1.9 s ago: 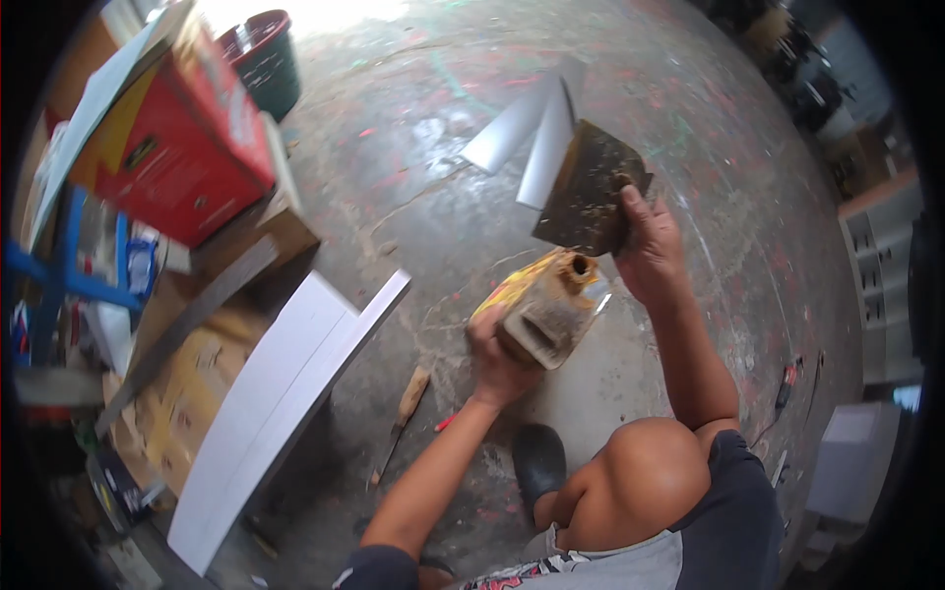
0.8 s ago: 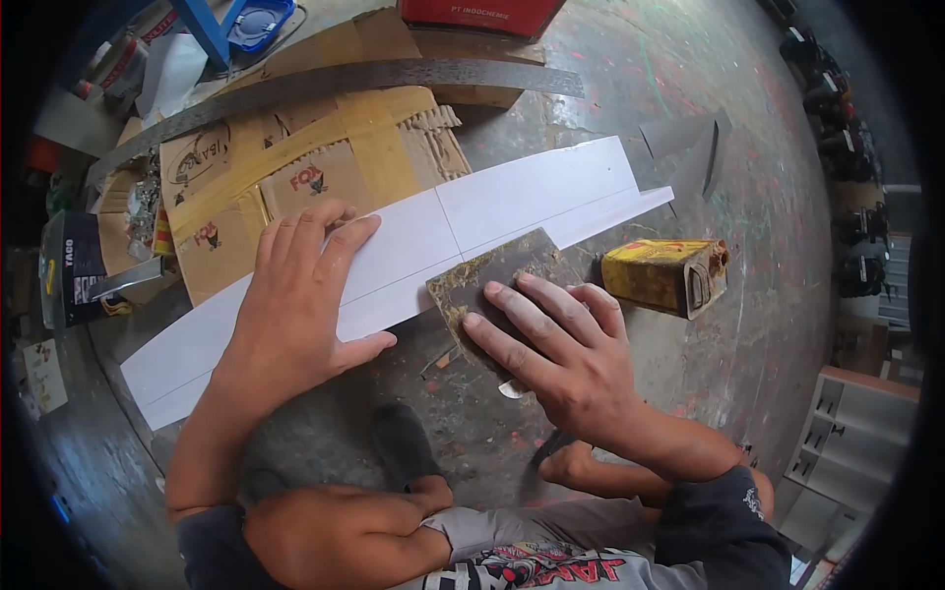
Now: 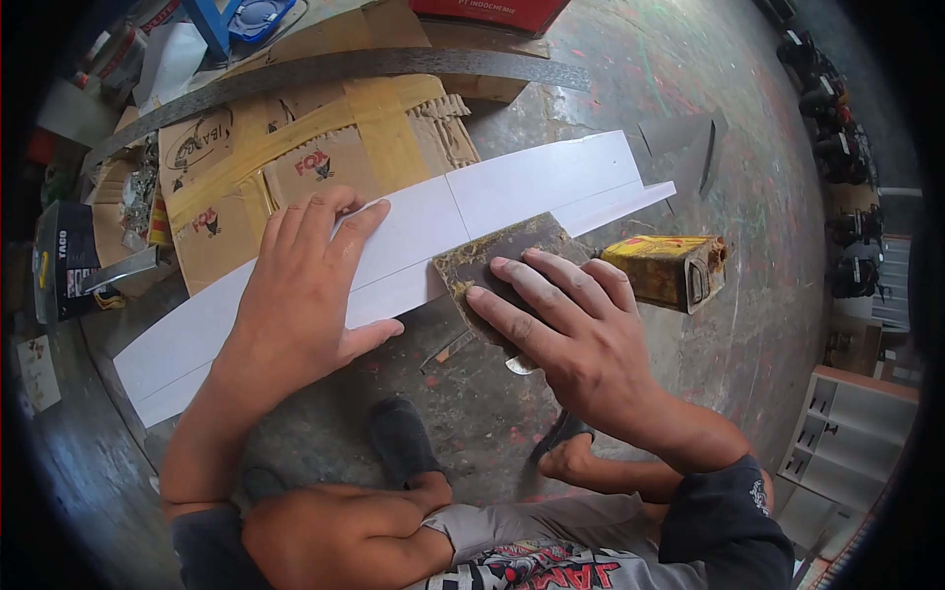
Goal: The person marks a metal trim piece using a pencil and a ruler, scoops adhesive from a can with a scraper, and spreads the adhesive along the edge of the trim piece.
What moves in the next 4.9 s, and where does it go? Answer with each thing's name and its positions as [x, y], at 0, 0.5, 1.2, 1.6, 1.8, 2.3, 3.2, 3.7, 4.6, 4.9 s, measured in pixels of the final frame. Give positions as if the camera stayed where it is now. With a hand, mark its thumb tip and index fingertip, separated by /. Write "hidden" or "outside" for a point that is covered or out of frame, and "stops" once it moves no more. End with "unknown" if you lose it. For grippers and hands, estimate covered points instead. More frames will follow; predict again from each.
glue-stained wide scraper: [505, 279] [504, 278] [573, 269] [570, 267] [563, 254] [555, 266] [608, 232] [606, 234] [647, 226] [665, 228]
long white trim piece: [402, 255] [403, 255] [412, 249] [414, 249] [415, 248] [415, 248] [422, 236] [422, 236] [432, 231] [435, 229]
right hand: [517, 340]/[479, 292] [515, 342]/[478, 292] [577, 333]/[551, 280] [572, 326]/[548, 275] [571, 310]/[544, 263] [560, 328]/[535, 278] [620, 271]/[595, 237] [617, 282]/[593, 245] [660, 258]/[634, 231] [678, 264]/[652, 237]

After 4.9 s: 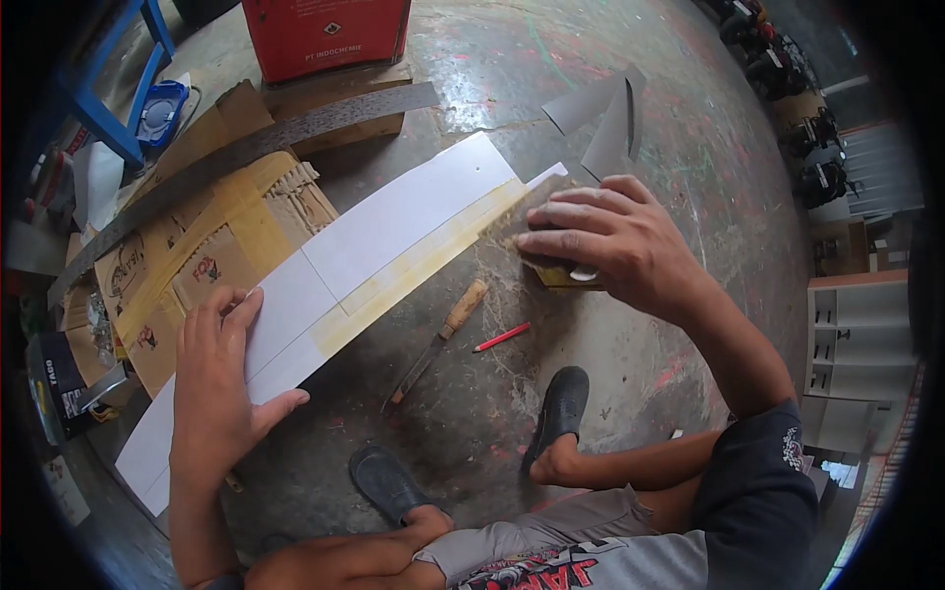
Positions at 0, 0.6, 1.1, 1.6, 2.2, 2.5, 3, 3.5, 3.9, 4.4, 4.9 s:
glue-stained wide scraper: [537, 223] [548, 237] [571, 207] [582, 199] [562, 205] [564, 242] [381, 405] [358, 413] [293, 455] [183, 537] [184, 509]
long white trim piece: [320, 294] [320, 292] [324, 288] [324, 288] [324, 287] [319, 293] [276, 332] [294, 316] [265, 347] [242, 366] [195, 418]
right hand: [567, 255]/[521, 239] [575, 273]/[527, 252] [597, 235]/[555, 218] [606, 222]/[566, 206] [597, 232]/[547, 217] [599, 264]/[551, 253] [426, 404]/[370, 388] [401, 416]/[342, 390] [335, 470]/[271, 424] [218, 558]/[167, 539] [218, 540]/[169, 514]

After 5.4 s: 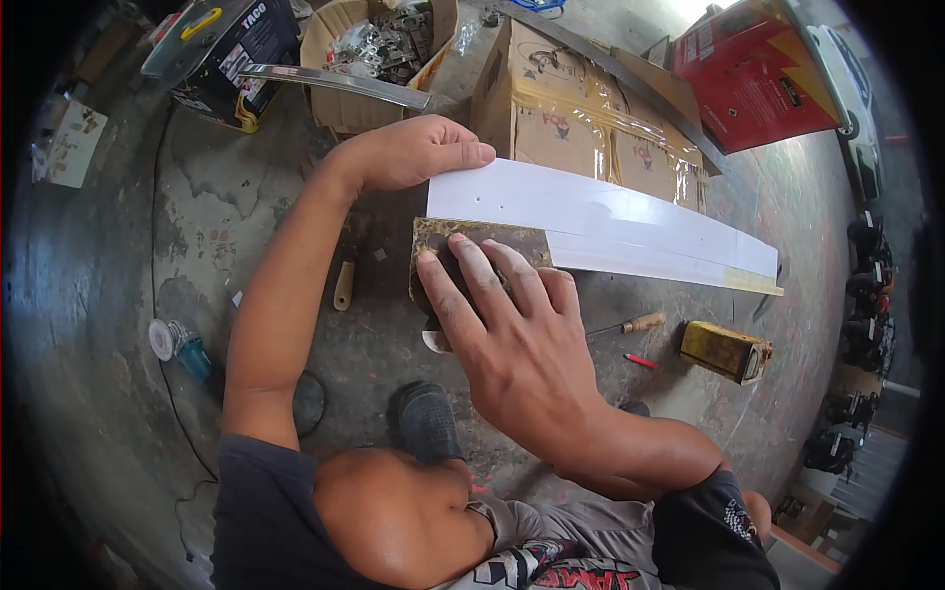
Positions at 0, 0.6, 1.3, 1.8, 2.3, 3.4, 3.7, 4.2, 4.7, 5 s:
glue-stained wide scraper: [474, 268] [473, 267] [534, 274] [539, 277] [537, 322] [599, 322] [626, 281] [629, 282] [648, 288] [648, 282]
long white trim piece: [608, 227] [605, 226] [611, 226] [611, 228] [612, 226] [624, 231] stops
right hand: [452, 334]/[433, 253] [446, 331]/[433, 253] [516, 332]/[505, 256] [519, 337]/[512, 264] [525, 386]/[511, 316] [600, 374]/[582, 312] [634, 326]/[611, 270] [627, 330]/[609, 273] [654, 333]/[635, 277] [651, 324]/[633, 273]

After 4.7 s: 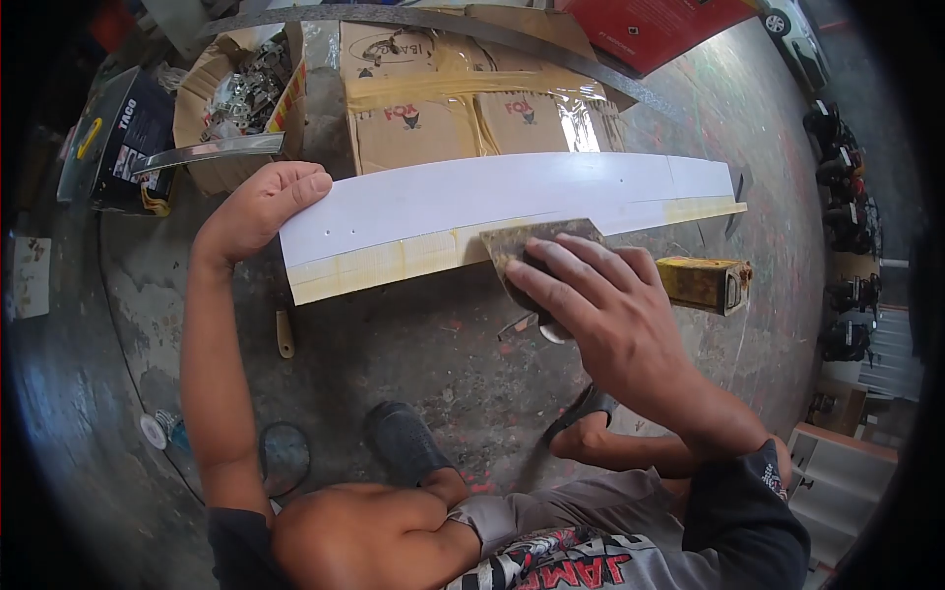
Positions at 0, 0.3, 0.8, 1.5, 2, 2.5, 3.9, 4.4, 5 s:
glue-stained wide scraper: [543, 267] [547, 258] [563, 300] [609, 268] [553, 265] [410, 286] [601, 248] [596, 247] [624, 236]
long white trim piece: [514, 204] [517, 204] [524, 205] [524, 204] [509, 198] [483, 192] [530, 204] stops
right hand: [570, 314]/[518, 262] [567, 304]/[521, 255] [577, 345]/[536, 299] [628, 281]/[621, 229] [579, 246]/[571, 222] [425, 259]/[425, 227] [610, 295]/[588, 249] [607, 296]/[585, 248] [638, 278]/[617, 235]

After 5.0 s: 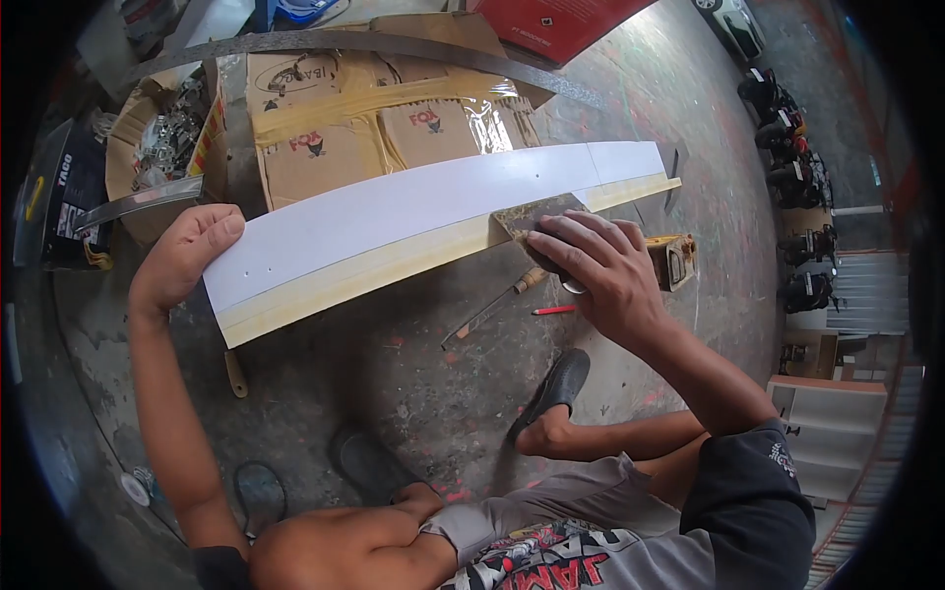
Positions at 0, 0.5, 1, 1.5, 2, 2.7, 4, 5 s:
glue-stained wide scraper: [543, 233] [551, 253] [553, 236] [565, 227] [569, 260] [588, 248] [572, 217] [574, 235]
long white trim piece: [449, 212] [455, 209] [458, 207] [459, 205] [461, 206] stops
right hand: [565, 272]/[534, 233] [567, 299]/[538, 259] [564, 284]/[540, 242] [576, 263]/[552, 228] [590, 297]/[564, 261] [596, 291]/[580, 247] [596, 257]/[561, 218] [581, 283]/[560, 243]

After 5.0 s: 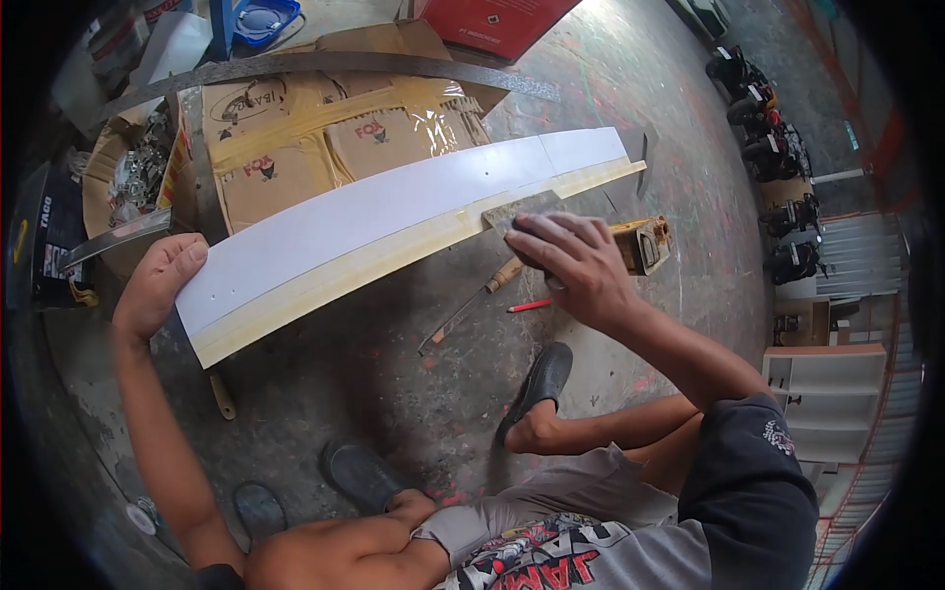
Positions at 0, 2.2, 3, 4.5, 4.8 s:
glue-stained wide scraper: [527, 229] [577, 225] [495, 239] [588, 200] [572, 197]
long white trim piece: [418, 211] hidden [399, 217] [419, 210] [432, 206]
right hand: [542, 276]/[512, 238] [597, 247]/[586, 205] [498, 210]/[511, 190] [612, 227]/[592, 193] [596, 228]/[567, 201]

